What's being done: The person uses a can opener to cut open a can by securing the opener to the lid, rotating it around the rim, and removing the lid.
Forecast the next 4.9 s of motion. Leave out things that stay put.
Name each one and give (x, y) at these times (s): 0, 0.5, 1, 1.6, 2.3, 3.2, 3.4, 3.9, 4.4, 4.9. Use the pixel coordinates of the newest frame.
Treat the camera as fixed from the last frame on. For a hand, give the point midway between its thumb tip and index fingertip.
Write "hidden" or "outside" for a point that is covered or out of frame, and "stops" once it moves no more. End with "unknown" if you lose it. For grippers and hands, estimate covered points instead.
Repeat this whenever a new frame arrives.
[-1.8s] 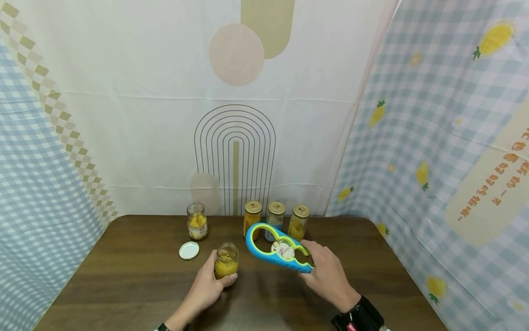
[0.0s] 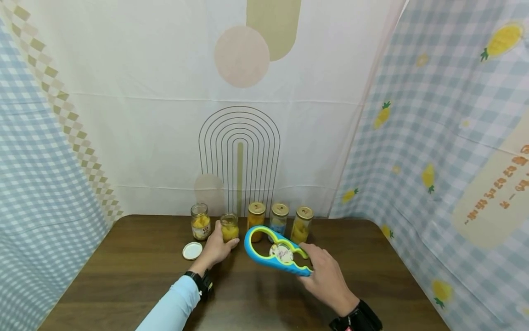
blue and green jar opener: (277, 251) (277, 249) (276, 250) (274, 247) (272, 250) (264, 252) (261, 252) stops
white printed jar lid: (281, 253) (281, 252) (281, 252) (278, 250) (277, 252) (269, 253) (267, 253) stops
left hand: (228, 228) (229, 221) (229, 221) (227, 236) (240, 282) (262, 259) (265, 245) stops
right hand: (297, 258) (298, 257) (296, 258) (295, 256) (292, 257) (287, 256) (285, 255) stops

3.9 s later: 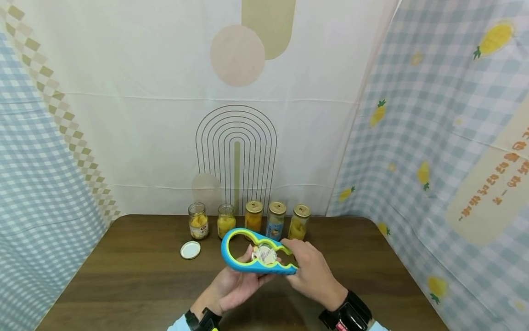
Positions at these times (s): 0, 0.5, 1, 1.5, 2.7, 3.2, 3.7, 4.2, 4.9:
blue and green jar opener: (258, 253) (256, 254) (257, 253) (261, 248) (277, 242) (276, 242) stops
white printed jar lid: (264, 255) (263, 255) (263, 255) (261, 252) (231, 267) (227, 269) (224, 267) (225, 256) (225, 250)
left hand: (263, 244) (262, 245) (263, 245) (264, 254) (240, 266) (234, 267) (229, 272) (230, 258) (231, 251)
right hand: (281, 255) (279, 257) (281, 256) (284, 252) (298, 252) stops

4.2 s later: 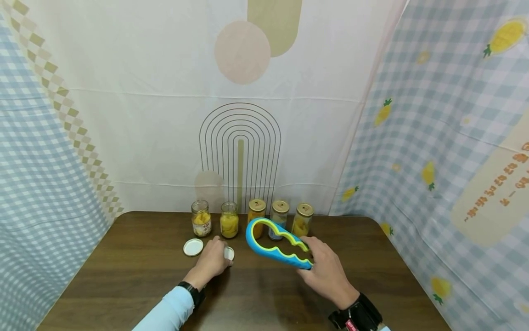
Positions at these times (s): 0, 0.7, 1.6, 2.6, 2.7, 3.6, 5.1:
blue and green jar opener: (278, 244) (277, 244) (281, 242) (290, 245) (290, 245) (289, 245) (284, 243)
left hand: (232, 256) (233, 249) (232, 251) (244, 275) (245, 276) (258, 253) (259, 218)
right hand: (298, 252) (297, 252) (302, 252) (309, 255) (310, 255) (308, 255) (304, 253)

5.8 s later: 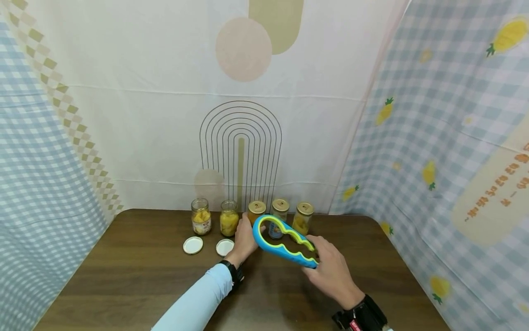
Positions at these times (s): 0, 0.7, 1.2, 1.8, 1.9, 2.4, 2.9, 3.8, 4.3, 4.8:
blue and green jar opener: (284, 241) (288, 241) (285, 242) (276, 242) (274, 242) (265, 246) (266, 248) (268, 252) (264, 260) (265, 261)
glass jar of orange fruit: (256, 221) (252, 248) (251, 260) (262, 262) (264, 262) (266, 265) (266, 267) (269, 271) (267, 281) (267, 283)
gold jar lid: (257, 207) (252, 233) (252, 245) (266, 245) (267, 245) (271, 246) (272, 250) (274, 253) (271, 259) (272, 261)
left hand: (259, 219) (257, 246) (257, 258) (266, 259) (268, 259) (271, 258) (272, 262) (276, 265) (273, 270) (273, 272)
right hand: (304, 250) (308, 250) (306, 250) (298, 250) (296, 250) (292, 251) (293, 253) (293, 253) (290, 257) (290, 259)

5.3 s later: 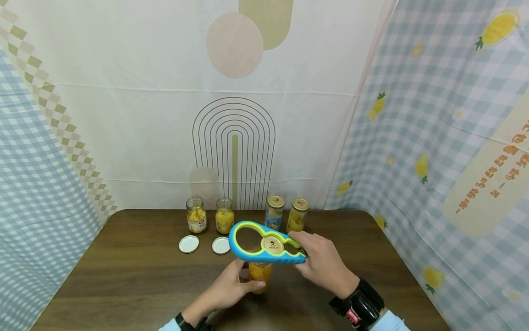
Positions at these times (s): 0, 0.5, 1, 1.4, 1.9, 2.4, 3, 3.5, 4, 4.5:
blue and green jar opener: (266, 244) (285, 233) (286, 237) (287, 237) (290, 238) (289, 238) (288, 238) (286, 239) (282, 238) (277, 240)
glass jar of orange fruit: (260, 273) (243, 259) (240, 253) (244, 246) (248, 238) (250, 229) (252, 215) stops
gold jar lid: (272, 245) (289, 235) (290, 238) (292, 239) (295, 240) (294, 240) (293, 240) (291, 241) (287, 240) (281, 242)
left hand: (265, 265) (251, 258) (246, 253) (250, 246) (253, 240) (253, 228) (255, 214) (252, 215) (254, 238) (261, 259)
right hand: (291, 246) (307, 244) (306, 247) (308, 247) (312, 249) (310, 249) (309, 247) (307, 249) (304, 247) (298, 248)

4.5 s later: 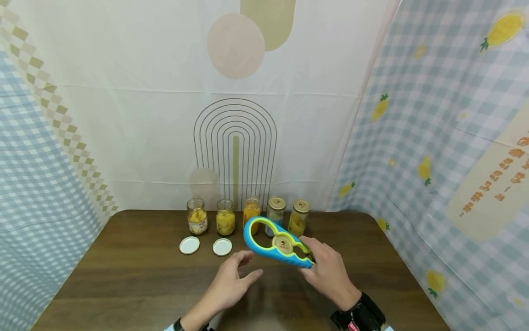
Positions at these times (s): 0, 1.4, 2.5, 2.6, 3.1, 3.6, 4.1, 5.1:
blue and green jar opener: (278, 243) (263, 250) (279, 236) (285, 233) (303, 233) (303, 233) (304, 236) (299, 239)
gold jar lid: (282, 245) (269, 251) (258, 257) (255, 255) (244, 255) (244, 263) (248, 278) (250, 280)
left hand: (262, 261) (269, 241) (263, 248) (259, 248) (248, 254) (253, 261) (256, 280) (254, 284)
right hand: (299, 250) (286, 253) (300, 244) (306, 242) (322, 244) (322, 244) (323, 246) (318, 250)

